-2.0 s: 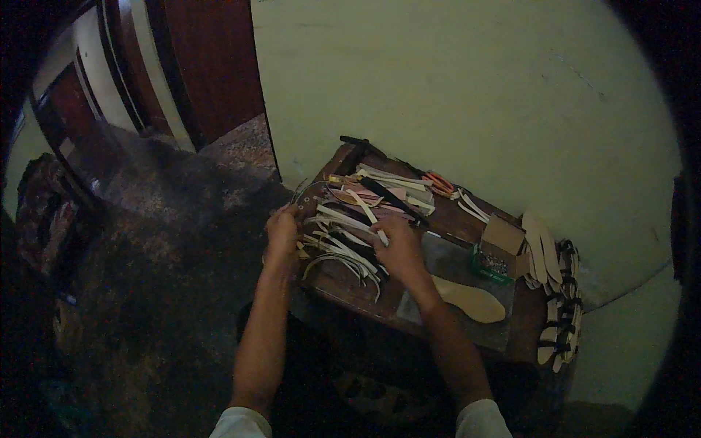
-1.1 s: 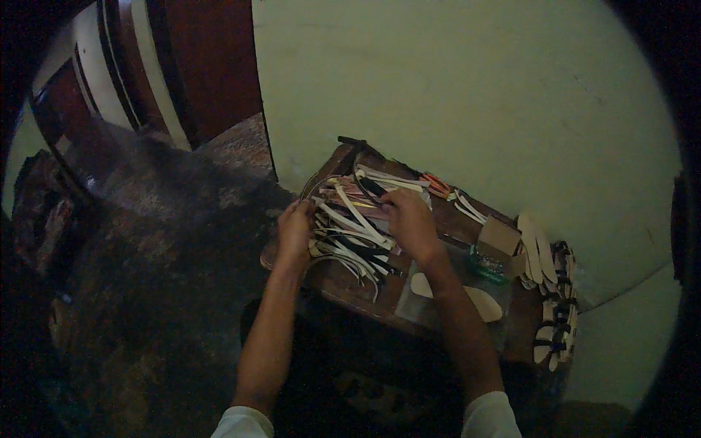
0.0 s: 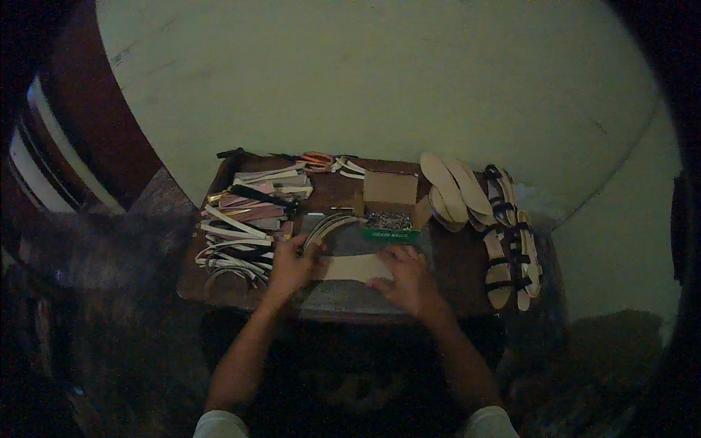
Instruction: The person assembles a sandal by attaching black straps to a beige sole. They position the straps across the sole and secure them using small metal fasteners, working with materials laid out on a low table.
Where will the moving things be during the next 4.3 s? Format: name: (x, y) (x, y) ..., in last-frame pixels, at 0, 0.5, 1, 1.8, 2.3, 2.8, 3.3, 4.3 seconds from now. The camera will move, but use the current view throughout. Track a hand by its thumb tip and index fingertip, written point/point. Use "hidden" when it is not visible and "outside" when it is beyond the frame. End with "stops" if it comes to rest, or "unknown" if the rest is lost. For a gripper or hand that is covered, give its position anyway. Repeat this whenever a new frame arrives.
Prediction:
beige sandal sole: (356, 267) (356, 270) (356, 270) (369, 275) (380, 274) (377, 271) (362, 270) (378, 214)
black strap with cream lining: (331, 224) (343, 253) (365, 253) (372, 260) (404, 258) (421, 245) (407, 272) (375, 264)
black strap with cream lining: (322, 223) (339, 252) (341, 225) (330, 228) stops
left hand: (319, 242)/(319, 244) (334, 261)/(328, 258) (333, 233)/(328, 232) (357, 276)/(351, 260) (375, 275)/(372, 261) (369, 278)/(361, 253) (333, 274)/(326, 258) (359, 263)/(358, 246)
right hand: (376, 279)/(382, 255) (372, 260)/(373, 245) (391, 251)/(390, 243) (392, 264)/(391, 257) (423, 243)/(422, 234) (414, 246)/(409, 248) (403, 255)/(395, 237) (380, 274)/(387, 257)

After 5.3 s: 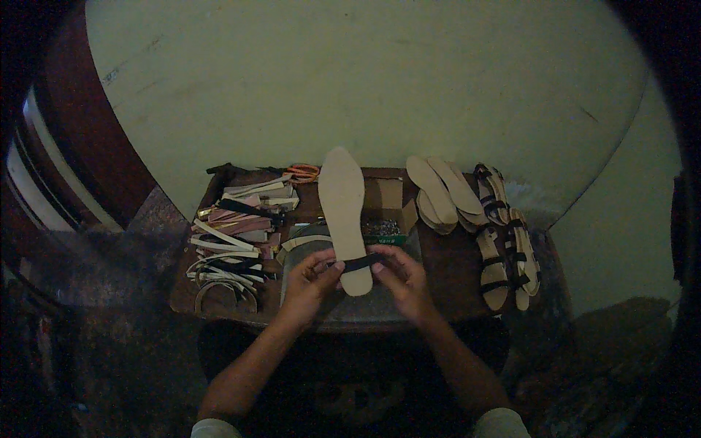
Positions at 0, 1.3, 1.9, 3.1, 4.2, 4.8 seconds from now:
beige sandal sole: (345, 219) (372, 225) (368, 222) (357, 224) (363, 235) (363, 233)
left hand: (340, 266)/(341, 254) (343, 270)/(346, 260) (348, 271)/(343, 253) (352, 277)/(342, 263) (345, 279)/(338, 261) (353, 276)/(349, 265)
right hand: (372, 271)/(371, 252) (369, 274)/(367, 272) (380, 264)/(384, 251) (372, 274)/(374, 258) (376, 273)/(378, 260) (376, 271)/(380, 259)

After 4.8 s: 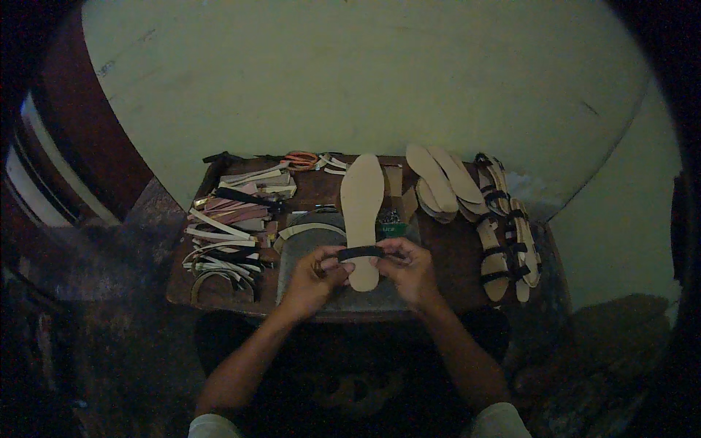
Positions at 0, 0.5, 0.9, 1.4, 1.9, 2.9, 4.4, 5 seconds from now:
beige sandal sole: (361, 221) (368, 220) (374, 226) (370, 232) (365, 230) (375, 269) (372, 249) (387, 253)
black strap with cream lining: (360, 252) (357, 254) (348, 252) (346, 248) (340, 245) (359, 266) (351, 260) (338, 265)
left hand: (351, 264)/(347, 253) (355, 265)/(354, 264) (341, 257)/(341, 254) (337, 254)/(334, 252) (331, 254)/(331, 252) (348, 266)/(351, 268) (343, 258)/(343, 262) (338, 266)/(342, 258)
right hand: (375, 260)/(379, 248) (368, 268)/(375, 255) (351, 277)/(363, 264) (351, 278)/(358, 267) (348, 278)/(356, 262) (357, 295)/(358, 242) (360, 285)/(365, 276) (365, 283)/(358, 247)

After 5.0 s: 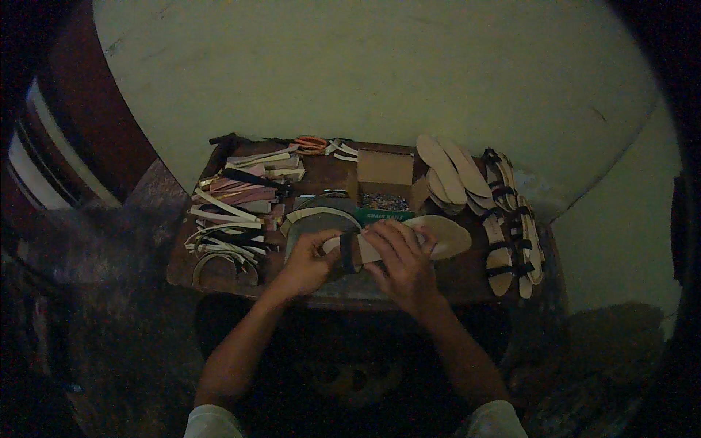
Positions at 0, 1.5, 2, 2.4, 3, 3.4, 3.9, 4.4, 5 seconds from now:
beige sandal sole: (396, 240) (384, 263) (392, 251) (385, 253) (371, 257) (373, 259) (381, 265) (386, 267) (388, 265)
black strap with cream lining: (347, 251) (355, 260) (357, 254) (353, 256) (342, 247) (348, 249) (352, 258) (351, 256) (361, 259)
left hand: (346, 251)/(351, 243) (351, 257)/(353, 253) (353, 254)/(355, 249) (349, 257)/(351, 252) (336, 245)/(336, 245) (343, 247)/(343, 246) (350, 258)/(354, 255) (350, 258)/(347, 243) (355, 262)/(355, 248)
right hand: (373, 270)/(370, 232) (361, 282)/(359, 237) (366, 274)/(361, 226) (363, 277)/(356, 230) (386, 202)/(386, 194) (390, 199)/(389, 198) (379, 256)/(381, 252) (378, 256)/(382, 249) (380, 261)/(375, 257)

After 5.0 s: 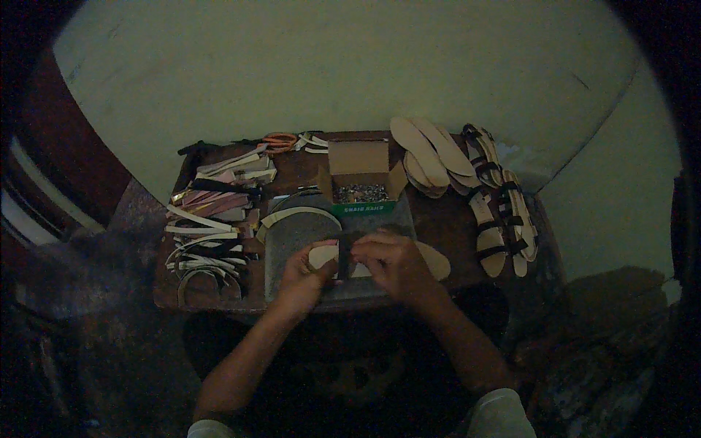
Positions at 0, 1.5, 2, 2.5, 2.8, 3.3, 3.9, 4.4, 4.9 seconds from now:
beige sandal sole: (372, 261) (361, 251) (364, 253) (364, 253) (365, 253) (366, 253) (370, 253) (371, 255) (345, 226)
black strap with cream lining: (344, 257) (352, 252) (355, 253) (356, 253) (357, 252) (359, 255) (361, 262) (359, 262) (317, 237)
left hand: (338, 261)/(336, 245) (339, 260)/(332, 244) (340, 259)/(335, 244) (340, 261)/(334, 245) (340, 261)/(335, 244) (341, 260)/(337, 245) (342, 263)/(340, 249) (342, 265)/(339, 254) (307, 241)/(297, 226)
right hand: (363, 258)/(358, 255) (362, 256)/(357, 247) (368, 253)/(361, 241) (365, 254)/(356, 238) (366, 252)/(356, 239) (366, 253)/(358, 241) (364, 255)/(351, 243) (364, 254)/(352, 243) (359, 229)/(354, 215)

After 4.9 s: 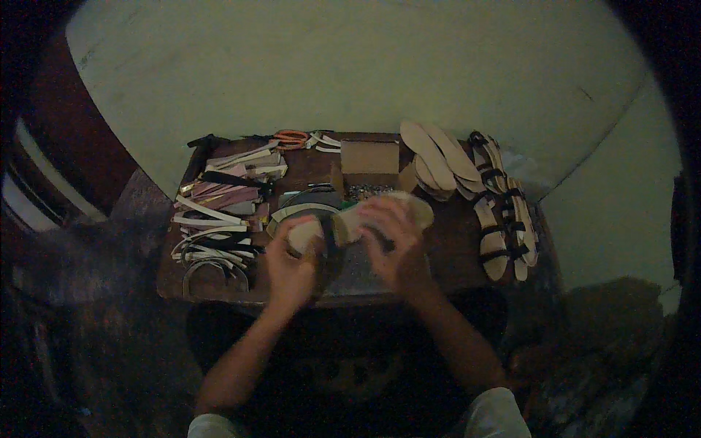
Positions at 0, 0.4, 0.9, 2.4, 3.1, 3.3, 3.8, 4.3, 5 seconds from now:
beige sandal sole: (357, 222) (322, 178) (329, 175) (370, 198) (358, 203) (362, 197) (364, 196) (364, 194) (373, 199)
black strap with cream lining: (329, 232) (291, 210) (299, 215) (325, 242) (322, 229) (313, 232) (316, 233) (319, 234) (329, 241)
left hand: (318, 236)/(310, 221) (287, 212)/(282, 206) (301, 216)/(292, 210) (331, 241)/(318, 231) (318, 230)/(310, 223) (318, 231)/(313, 218) (318, 231)/(309, 221) (323, 233)/(312, 224) (328, 240)/(316, 232)
right hand: (371, 226)/(367, 211) (376, 197)/(373, 191) (366, 193)/(369, 188) (362, 246)/(360, 239) (357, 254)/(353, 250) (347, 272)/(340, 267) (347, 268)/(341, 263) (354, 251)/(352, 243) (358, 247)/(357, 241)

